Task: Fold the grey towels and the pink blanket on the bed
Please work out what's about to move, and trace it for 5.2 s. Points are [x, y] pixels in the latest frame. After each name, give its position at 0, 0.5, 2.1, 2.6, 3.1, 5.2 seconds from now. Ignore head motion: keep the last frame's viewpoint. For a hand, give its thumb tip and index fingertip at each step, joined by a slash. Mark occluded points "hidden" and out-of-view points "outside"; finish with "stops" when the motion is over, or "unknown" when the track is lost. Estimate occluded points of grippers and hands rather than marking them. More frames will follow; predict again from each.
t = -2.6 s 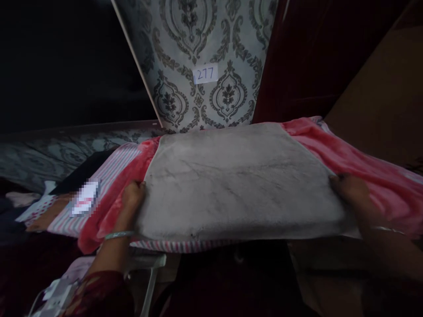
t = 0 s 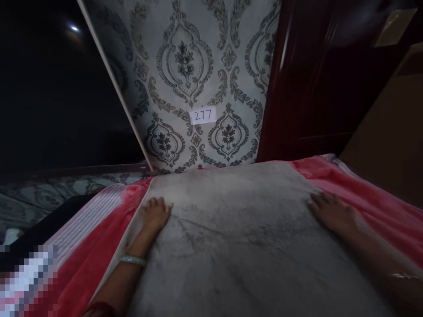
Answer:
left hand: [176, 206]/[171, 198] [177, 189]/[177, 182] [167, 187]/[163, 183] [192, 250]/[192, 228] [128, 289]/[127, 265] [134, 229]/[133, 221]
right hand: [303, 201]/[301, 194] [259, 184]/[256, 177] unknown

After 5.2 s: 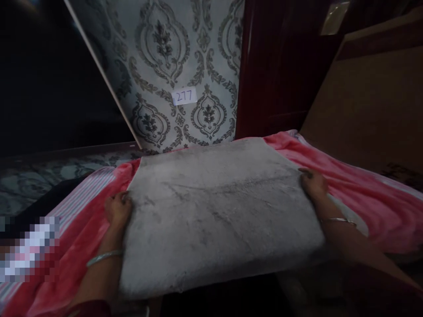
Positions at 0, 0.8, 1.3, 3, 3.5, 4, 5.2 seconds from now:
grey towel: [217, 203] [210, 201] [212, 200] [210, 209] [202, 201] [209, 200] [225, 226]
left hand: [128, 196]/[126, 193] [153, 198]/[152, 197] [155, 196]/[152, 197] [139, 194]/[139, 194] unknown
right hand: [301, 174]/[299, 170] [284, 174]/[282, 167] [278, 177]/[274, 174] [242, 183]/[241, 185] [261, 180]/[257, 179] [284, 172]/[279, 171] [410, 151]/[394, 145]

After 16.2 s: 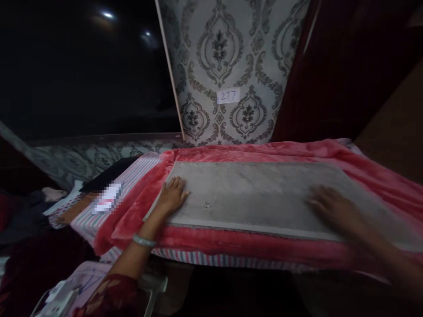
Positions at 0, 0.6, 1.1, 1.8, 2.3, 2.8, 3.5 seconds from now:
left hand: [187, 192]/[184, 182] [219, 173]/[218, 166] [210, 168]/[209, 162] [204, 163]/[198, 160] [239, 201]/[243, 188] unknown

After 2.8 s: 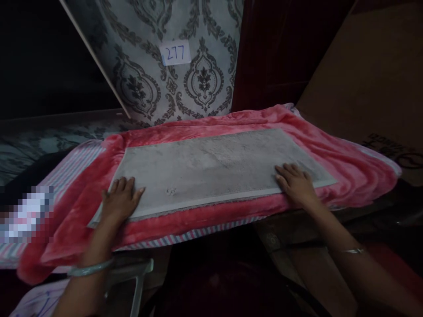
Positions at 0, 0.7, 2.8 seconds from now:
right hand: [274, 176]/[270, 165] [239, 201]/[229, 190] [250, 155]/[248, 147]

